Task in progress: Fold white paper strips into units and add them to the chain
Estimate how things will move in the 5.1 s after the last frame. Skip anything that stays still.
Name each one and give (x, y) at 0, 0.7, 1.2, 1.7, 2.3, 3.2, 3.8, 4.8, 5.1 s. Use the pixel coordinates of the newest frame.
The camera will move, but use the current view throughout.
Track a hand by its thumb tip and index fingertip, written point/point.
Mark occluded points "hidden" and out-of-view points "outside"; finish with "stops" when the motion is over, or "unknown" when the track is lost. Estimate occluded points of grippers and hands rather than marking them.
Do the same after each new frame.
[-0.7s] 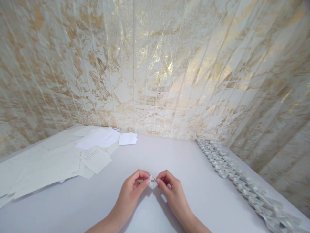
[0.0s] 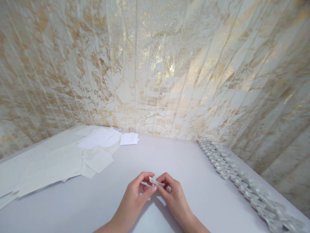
small folded paper unit: (155, 182) (153, 183) (154, 184) (154, 185) (152, 189) (154, 189) (220, 177) (227, 178) (228, 180)
left hand: (155, 185)/(154, 181) (153, 181)/(155, 187) (151, 183)/(153, 182) (150, 188)/(151, 184) (145, 189)/(149, 183) (146, 193)/(151, 186) (150, 189)/(150, 183) (150, 190)/(151, 183) (147, 189)/(150, 180)
right hand: (155, 184)/(157, 188) (156, 179)/(157, 187) (159, 185)/(157, 181) (159, 192)/(154, 183) (159, 194)/(153, 184) (158, 192)/(152, 187) (210, 174)/(210, 177) (229, 174)/(225, 174) (183, 175)/(178, 175)

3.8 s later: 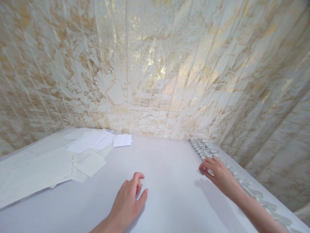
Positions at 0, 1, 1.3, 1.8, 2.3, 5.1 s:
small folded paper unit: (209, 172) (215, 173) stops
small white paper sheet with writing: (91, 164) (91, 164) (91, 164) (91, 163) (95, 160) (152, 186)
left hand: (144, 189)/(144, 183) (143, 189)/(144, 182) (140, 189)/(144, 179) (95, 175)/(88, 164) (96, 167)/(97, 172) unknown
right hand: (200, 170)/(200, 173) (217, 169)/(214, 169) (174, 173)/(170, 173) (158, 188)/(149, 185) (158, 189)/(150, 181) (162, 196)/(151, 185)

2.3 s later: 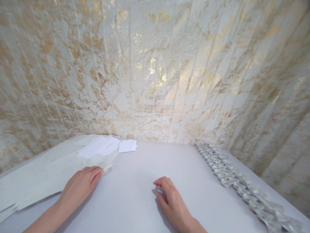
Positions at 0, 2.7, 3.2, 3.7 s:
small white paper sheet with writing: (103, 166) (157, 194) (157, 197) (159, 194)
right hand: (164, 197)/(155, 188) (167, 206)/(156, 192) (178, 204)/(160, 195) (170, 217)/(155, 194)

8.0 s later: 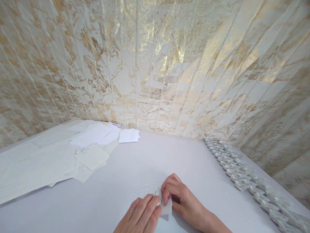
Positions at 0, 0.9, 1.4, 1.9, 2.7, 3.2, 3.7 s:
small white paper sheet with writing: (165, 205) (162, 205) (160, 204) (162, 200) (161, 199) (156, 199) (156, 197)
left hand: (150, 218)/(158, 208) (155, 223)/(158, 213) (155, 223)/(161, 211) (156, 226)/(161, 211) (157, 216)/(161, 207) (154, 202)/(152, 208) (151, 193)/(155, 194)
right hand: (170, 201)/(166, 209) (164, 198)/(168, 201) (167, 199)/(168, 201) (169, 201)/(164, 196) (173, 204)/(163, 197) (162, 202)/(157, 200) (165, 203)/(159, 209)

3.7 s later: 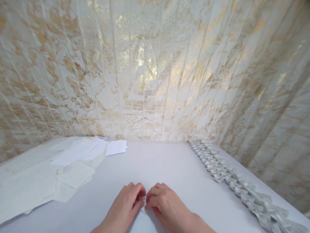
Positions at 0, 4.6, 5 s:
right hand: (153, 208)/(147, 216) (151, 204)/(149, 207) (149, 206)/(146, 206)

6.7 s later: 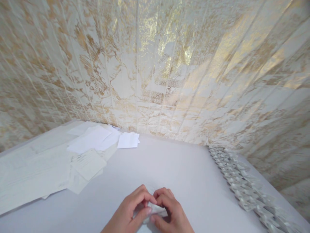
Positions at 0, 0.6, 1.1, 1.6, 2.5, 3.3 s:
small white paper sheet with writing: (155, 210) (153, 205) (152, 200) (151, 196) (153, 197) (156, 197)
left hand: (149, 208)/(154, 209) (144, 213)/(149, 211) (148, 201)/(147, 207) (145, 197)/(144, 202) (142, 197)/(148, 197) (148, 205)/(150, 203)
right hand: (156, 219)/(154, 213) (167, 215)/(158, 209) (161, 204)/(157, 205) (160, 198)/(160, 200) (163, 205)/(158, 208) (171, 198)/(160, 195)

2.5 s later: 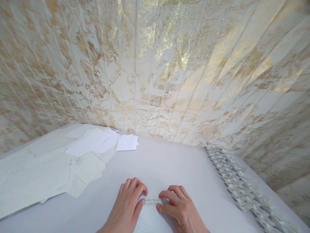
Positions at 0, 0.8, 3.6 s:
left hand: (141, 199)/(147, 200) (147, 208)/(149, 205) unknown
right hand: (162, 206)/(157, 210) (170, 200)/(159, 197) (157, 196)/(155, 198)

